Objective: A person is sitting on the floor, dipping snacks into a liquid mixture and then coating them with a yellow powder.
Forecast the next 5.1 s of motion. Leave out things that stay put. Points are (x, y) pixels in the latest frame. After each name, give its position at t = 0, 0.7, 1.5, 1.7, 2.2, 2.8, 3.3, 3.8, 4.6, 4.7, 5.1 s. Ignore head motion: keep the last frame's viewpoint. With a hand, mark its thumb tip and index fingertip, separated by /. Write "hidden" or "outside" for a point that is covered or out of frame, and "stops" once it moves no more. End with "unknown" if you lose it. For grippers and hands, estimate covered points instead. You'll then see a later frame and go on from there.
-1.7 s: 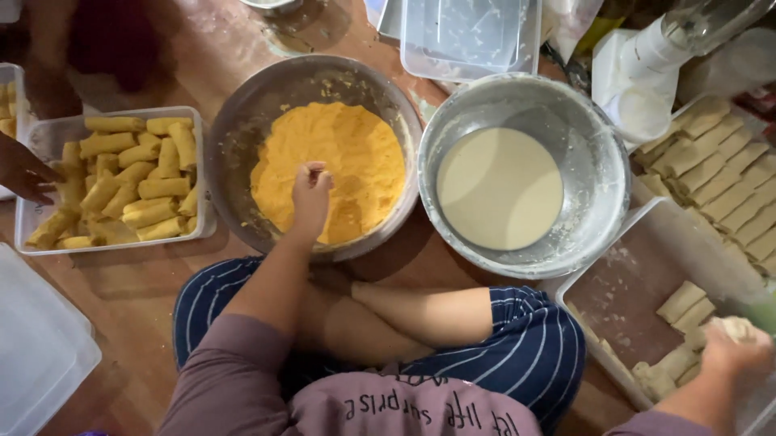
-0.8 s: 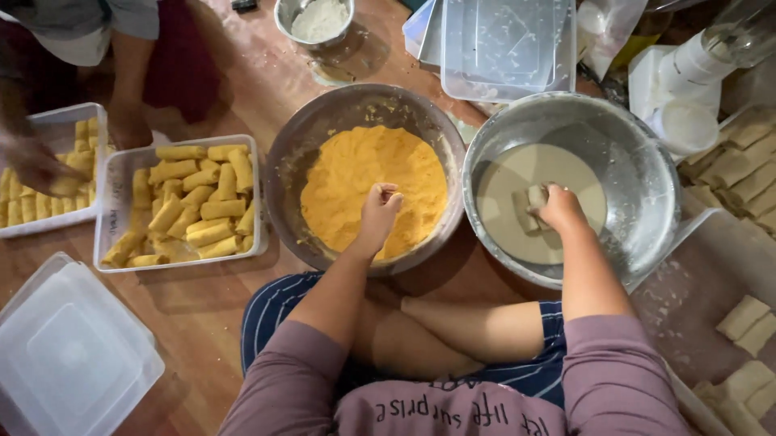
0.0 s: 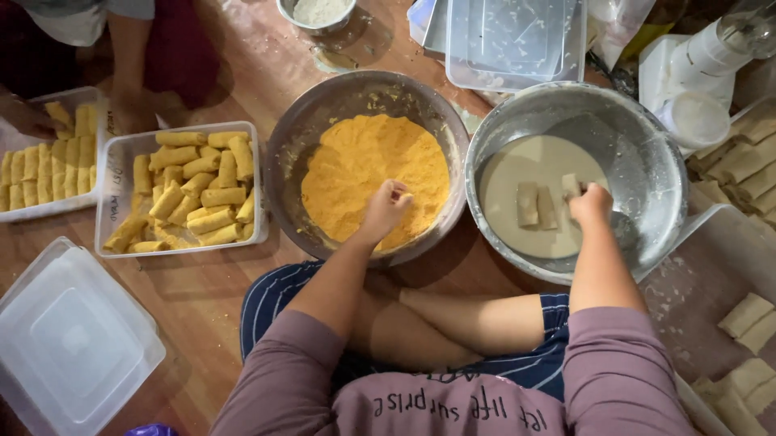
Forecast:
rolled snack: (571, 187) (583, 156) (418, 207) (404, 214) (426, 203) (402, 135) stops
rolled snack: hidden hidden hidden hidden (576, 186) (598, 178) (443, 212) (438, 141) stops
rolled snack: (547, 208) (547, 208) (547, 208) (547, 208) (547, 208) (547, 208) (547, 208) (560, 192) (526, 189) (535, 189) (516, 177)
left hand: (414, 200)/(407, 191) (441, 222)/(438, 203) (421, 199)/(405, 190) (416, 185)/(401, 179) (418, 217)/(416, 202) (427, 219)/(424, 196) (419, 204)/(418, 193) (440, 197)/(431, 193) (441, 196)/(433, 172) (445, 217)/(446, 189) (411, 234)/(399, 235)
right hand: (570, 195)/(578, 192) (580, 150)/(570, 148) (530, 200)/(548, 183) (534, 200)/(548, 181) (587, 194)/(590, 186) (595, 162)/(584, 160) (472, 196)/(465, 187) (545, 192)/(561, 172) (516, 186)/(517, 174) (533, 171)/(528, 177) (517, 189)/(524, 155)

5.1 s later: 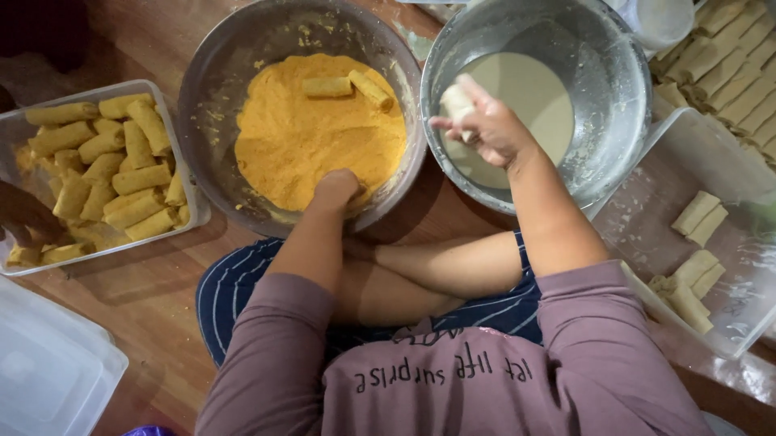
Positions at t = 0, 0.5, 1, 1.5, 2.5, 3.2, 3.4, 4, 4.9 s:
rolled snack: (458, 109) (385, 143) (385, 143) (368, 134) (279, 106) stops
rolled snack: (477, 129) (477, 129) (468, 125) (450, 142) (378, 145) (372, 144) (369, 140) (358, 132) (340, 119)
left hand: (362, 191)/(349, 195) (388, 163)/(373, 158) (362, 129)/(351, 133) (376, 149)/(365, 141) (357, 122)/(353, 146) (348, 119)/(330, 120) (371, 130)/(362, 126) (368, 129)/(360, 137) (339, 118)/(340, 111)
right hand: (460, 123)/(462, 82) (470, 99)/(469, 92) (469, 140)/(473, 116) (444, 139)/(444, 133) (387, 137)/(383, 130) (534, 104)/(535, 97) (526, 110)/(527, 102) (521, 117)/(522, 109) (509, 121)/(511, 110)

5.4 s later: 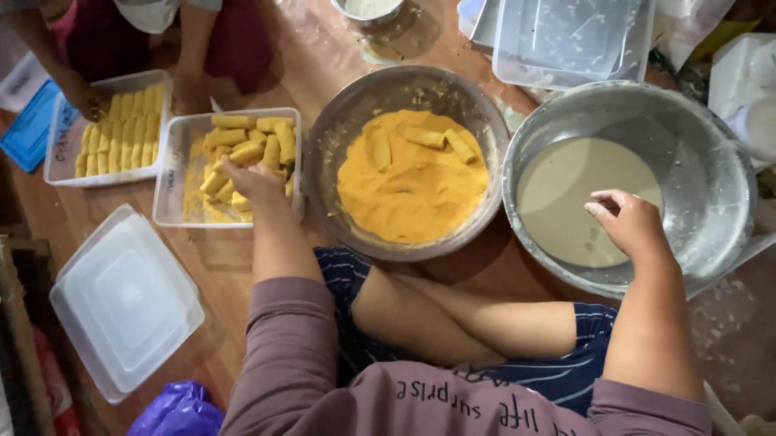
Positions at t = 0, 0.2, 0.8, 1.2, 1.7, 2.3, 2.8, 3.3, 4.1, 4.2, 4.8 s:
rolled snack: (423, 137) (423, 137) (423, 137) (423, 137) (439, 127) (439, 172) (464, 187) (432, 160) hidden hidden hidden
rolled snack: (461, 145) (461, 145) (461, 145) (461, 145) (461, 145) (461, 145) (461, 145) (461, 145) (461, 145) (461, 145) (437, 140)
rolled snack: (380, 148) (380, 148) (408, 140) (446, 171) (442, 182) (442, 182) (445, 178) (447, 175) hidden hidden hidden
left hand: (227, 159)/(241, 147) (304, 125)/(301, 118) (401, 138)/(401, 138) (439, 196)/(437, 181) (436, 148)/(434, 127) (441, 190)/(425, 182) (461, 209)/(454, 190) (439, 172)/(442, 155) (361, 111)/(370, 100) (415, 128)/(440, 110) (429, 143)/(437, 139)

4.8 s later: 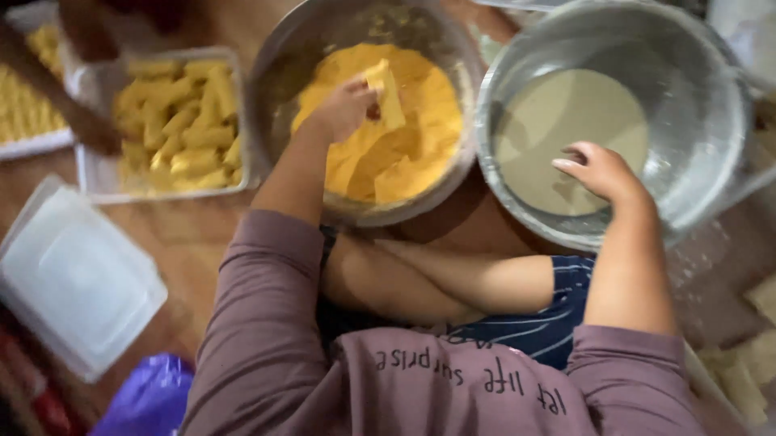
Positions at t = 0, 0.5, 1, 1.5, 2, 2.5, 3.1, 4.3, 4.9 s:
rolled snack: (386, 94) (101, 125) hidden hidden hidden hidden hidden hidden hidden
rolled snack: (764, 270) (764, 270) (764, 270) outside (775, 220) (569, 127) (570, 125) (406, 167) (415, 159)
rolled snack: (775, 289) (775, 289) (775, 289) (775, 289) (775, 289) (775, 289) (775, 289) hidden outside
left hand: (376, 99)/(385, 94) (95, 135)/(110, 133) (242, 93)/(245, 81) (323, 141)/(303, 108) (402, 160)/(395, 125) (417, 184)/(422, 170) (391, 173)/(389, 169) (399, 136)/(393, 130) (401, 170)/(411, 148)
right hand: (559, 166)/(569, 153) (537, 158)/(549, 149) (748, 171)/(759, 167) (758, 255)/outside (768, 209)/outside (581, 123)/(579, 126) (560, 112)/(559, 119) (694, 273)/(704, 238) outside

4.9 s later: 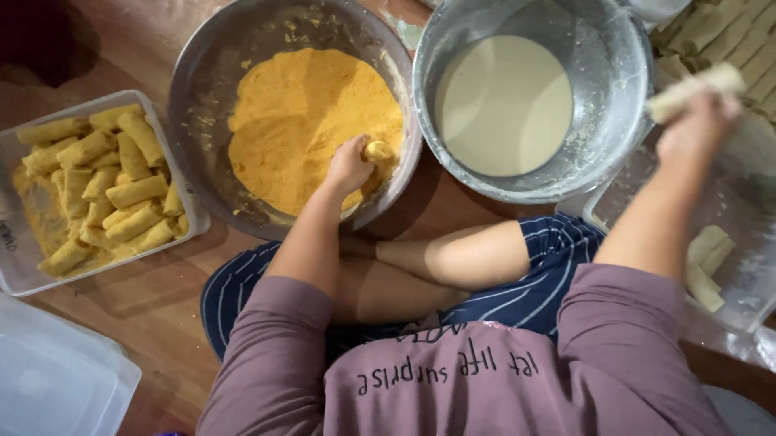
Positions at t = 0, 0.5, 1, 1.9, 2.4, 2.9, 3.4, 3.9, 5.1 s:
rolled snack: (377, 153) (166, 122) (116, 175) hidden hidden hidden hidden hidden hidden
rolled snack: (694, 93) (507, 106) (510, 96) (369, 146) (386, 147) (327, 109) hidden hidden hidden
rolled snack: hidden hidden hidden hidden hidden hidden (579, 78) (510, 99) (401, 152)
left hand: (365, 167)/(370, 143) (166, 122)/(172, 117) (346, 120)/(338, 89) (354, 118)/(344, 116) (374, 164)/(374, 147) (328, 113)/(329, 108) (109, 165)/(110, 160) (352, 129)/(343, 105) (364, 127)/(373, 150)
right hand: (697, 97)/(709, 86) (510, 106)/(515, 97) (496, 71)/(490, 90) (637, 183)/(643, 176) (597, 221)/(594, 215) (619, 213)/(629, 211) (581, 81)/(587, 70) (503, 106)/(516, 91) (417, 139)/(405, 128)

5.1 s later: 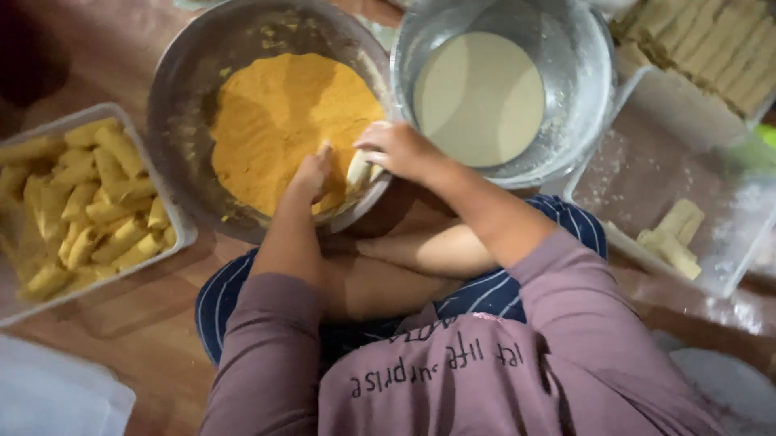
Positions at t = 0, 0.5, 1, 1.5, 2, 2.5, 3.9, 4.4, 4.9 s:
rolled snack: (360, 168) (335, 156) (317, 156) (337, 162) (79, 185) hidden hidden hidden hidden
rolled snack: (674, 219) (666, 217) (662, 216) (665, 148) (454, 113) (433, 96) (308, 170) (300, 184) (309, 170)
rolled snack: hidden hidden hidden hidden (641, 231) (641, 231) hidden hidden (637, 166)
left hand: (325, 146)/(336, 167) (332, 151)/(314, 146) (321, 149)/(322, 152) (330, 177)/(329, 155) (79, 173)/(78, 176) (268, 140)/(247, 111) (296, 168)/(299, 163) (309, 156)/(310, 152) (328, 187)/(313, 165)
right hand: (373, 154)/(361, 145) (637, 122)/(645, 124) (654, 230)/(680, 223) (666, 139)/(682, 132) (458, 126)/(467, 120) (438, 82)/(426, 89) (647, 243)/(655, 242) unknown

